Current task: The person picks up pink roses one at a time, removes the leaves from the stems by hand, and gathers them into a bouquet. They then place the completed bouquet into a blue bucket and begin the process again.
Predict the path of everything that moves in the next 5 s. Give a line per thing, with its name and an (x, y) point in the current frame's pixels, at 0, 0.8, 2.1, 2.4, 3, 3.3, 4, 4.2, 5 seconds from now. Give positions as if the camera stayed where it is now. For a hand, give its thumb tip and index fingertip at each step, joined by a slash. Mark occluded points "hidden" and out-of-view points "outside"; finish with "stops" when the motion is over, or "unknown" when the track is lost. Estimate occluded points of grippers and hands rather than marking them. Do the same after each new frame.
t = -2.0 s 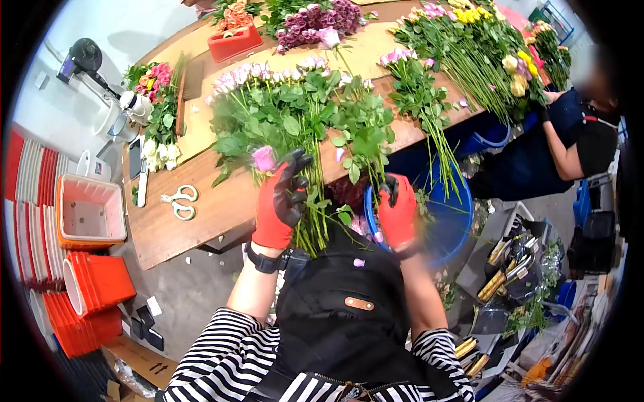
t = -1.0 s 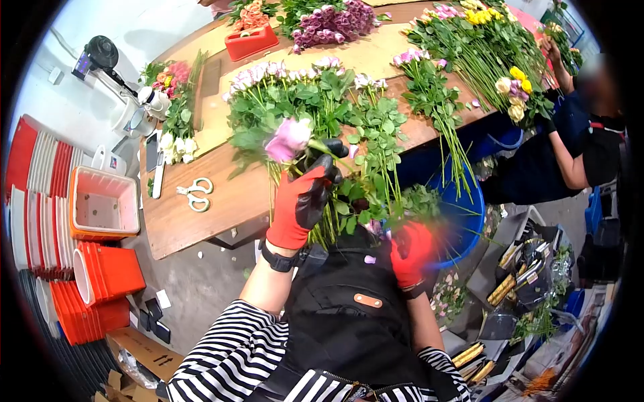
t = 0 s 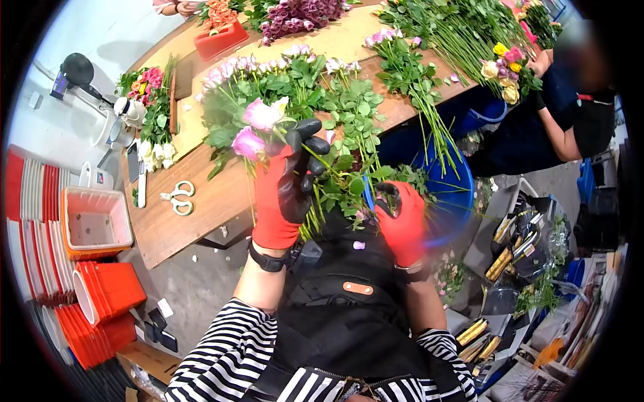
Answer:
bunch of pink roses: (267, 123) (357, 164) (378, 174) (385, 179) (382, 172) (387, 180) (388, 188) (379, 184) (270, 146)
left hand: (292, 148)/(312, 127) (355, 199)/(351, 166) (375, 206)/(369, 181) (381, 202)/(375, 184) (380, 198)/(371, 174) (385, 203)/(372, 179) (384, 214)/(385, 185) (365, 209)/(371, 185) (290, 163)/(301, 149)
right hand: (377, 205)/(387, 184) (390, 207)/(412, 165) (421, 176)/(417, 162) (400, 195)/(422, 168) (439, 179)/(455, 163) (395, 192)/(415, 177) (408, 192)/(419, 165) (424, 179)/(414, 168) (377, 158)/(384, 144)

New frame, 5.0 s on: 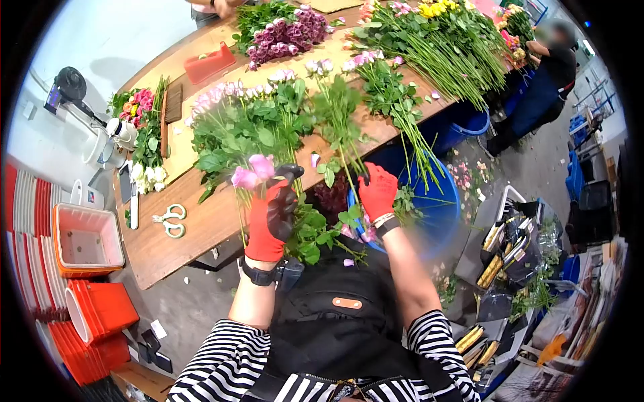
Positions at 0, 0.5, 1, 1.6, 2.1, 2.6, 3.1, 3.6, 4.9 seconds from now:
bunch of pink roses: (258, 173) (255, 171) (258, 171) (249, 158) (344, 230) (355, 213) (352, 210) (352, 232) (343, 207)
left hand: (277, 188)/(287, 175) (281, 176)/(293, 167) (290, 186)/(292, 168) (277, 182)/(280, 167) (357, 250)/(357, 212) (348, 232)/(352, 215) (349, 235)/(355, 220) (353, 249)/(358, 211) (348, 232)/(352, 219)
right hand: (360, 179)/(367, 166) (369, 173)/(376, 163) (385, 164)/(387, 154) (376, 241)/(375, 228) (368, 245)/(375, 215) (388, 236)/(390, 215) (370, 241)/(377, 221) (373, 243)/(370, 223) (398, 227)/(406, 200)

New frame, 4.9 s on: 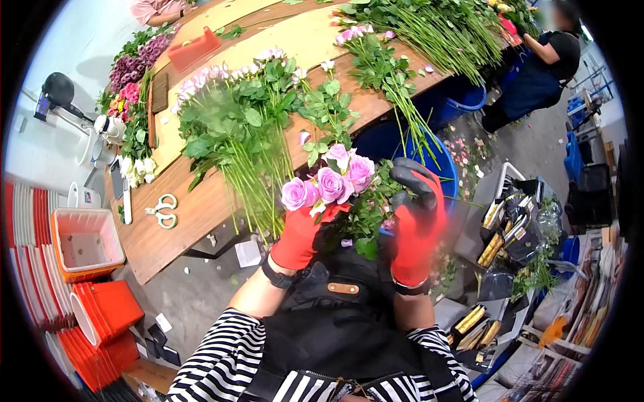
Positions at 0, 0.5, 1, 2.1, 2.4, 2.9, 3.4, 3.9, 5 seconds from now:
bunch of pink roses: (330, 185) (345, 197) (328, 188) (280, 157) (352, 93) (380, 63) (373, 63) (373, 63) hidden
bunch of pink roses: (327, 113) (327, 113) (327, 113) (327, 113) (327, 113) (327, 113) (329, 108) (333, 109) (334, 176)
left hand: (338, 212)/(342, 198) (344, 202)/(334, 177) (334, 214)/(338, 201) (226, 125)/(232, 107) (269, 141)/(269, 119) (259, 175)/(278, 165) (275, 179)/(291, 168) (269, 160)/(277, 144) (306, 205)/(305, 180)
right hand: (392, 205)/(399, 175) (369, 200)/(387, 181) (408, 195)/(419, 178) (359, 230)/(360, 205) (405, 186)/(408, 168) (406, 112)/(412, 99) (340, 162)/(356, 146) (372, 180)/(372, 170) (371, 200)/(379, 179)

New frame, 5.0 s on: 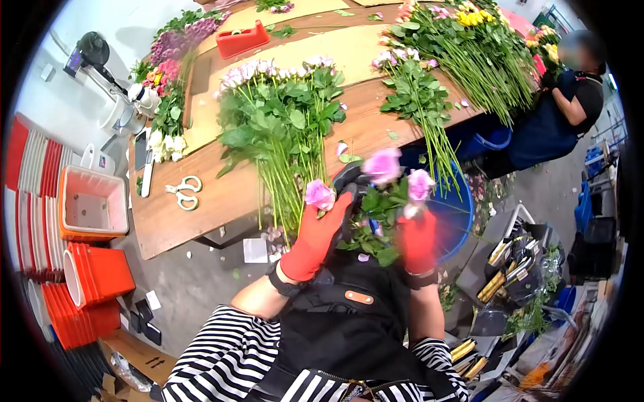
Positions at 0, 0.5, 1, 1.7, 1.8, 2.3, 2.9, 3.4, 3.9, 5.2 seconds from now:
bunch of pink roses: (378, 191) (376, 192) (379, 209) (375, 198) (370, 196) (370, 195) (367, 192) (368, 199) (361, 214) (401, 221)
left hand: (348, 213)/(351, 190) (375, 215)/(358, 171) (351, 206)/(354, 190) (388, 228)/(384, 188) (377, 227)/(374, 189) (368, 230)/(365, 199) (371, 234)/(376, 228) (367, 233)/(376, 222) (377, 214)/(366, 194) (400, 255)/(408, 210)
right hand: (401, 219)/(411, 201) (397, 226)/(406, 205) (392, 218)/(405, 197) (385, 224)/(387, 197) (379, 231)/(386, 202) (410, 219)/(427, 196) (438, 210)/(454, 187) (446, 198)/(438, 188) (411, 223)/(430, 204) (414, 249)/(426, 194)

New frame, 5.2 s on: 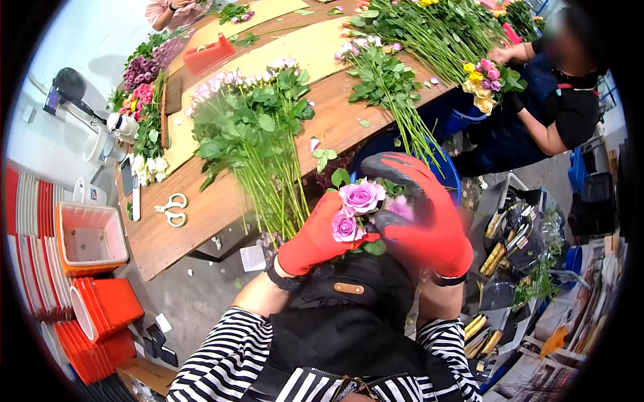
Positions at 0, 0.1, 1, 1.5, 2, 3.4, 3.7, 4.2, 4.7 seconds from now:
bunch of pink roses: (360, 203) (363, 208) (333, 180) (303, 169) (295, 187) (388, 76) (388, 81) (388, 81) hidden
left hand: (373, 238)/(371, 191) (382, 243)/(385, 201) (342, 205)/(342, 184) (321, 184)/(329, 171) (290, 168)/(252, 122) (242, 179)/(256, 168) (259, 191)/(261, 179) (290, 230)/(279, 219) (315, 243)/(312, 228)
right hand: (378, 229)/(380, 172) (372, 233)/(372, 179) (413, 180)/(393, 149) (349, 246)/(356, 192) (372, 230)/(390, 181) (405, 123)/(417, 109) (348, 161)/(358, 147) (280, 194)/(302, 187) (320, 180)/(328, 172)

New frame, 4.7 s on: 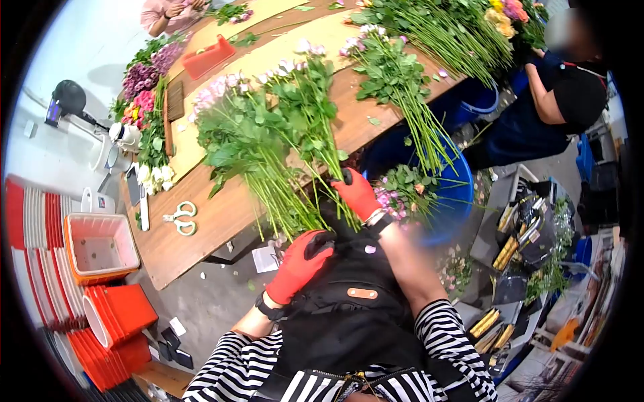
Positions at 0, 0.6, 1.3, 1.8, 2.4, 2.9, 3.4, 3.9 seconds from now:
bunch of pink roses: (314, 106) (330, 89) (333, 93) (347, 125) (351, 108) (344, 104) (312, 155) (371, 201)
left hand: (330, 251)/(326, 235) (329, 228)/(324, 212) (358, 190)/(355, 163) (343, 148)/(367, 155) (371, 163)/(373, 157) (346, 157)/(349, 129) (334, 193)/(337, 167) (372, 225)/(366, 201)
right hand: (331, 183)/(339, 174) (364, 174)/(368, 167) (382, 176)/(379, 172) (381, 186)/(377, 183) (375, 199)/(377, 183) (412, 201)/(418, 185) (405, 229)/(421, 202) (389, 219)/(396, 183)

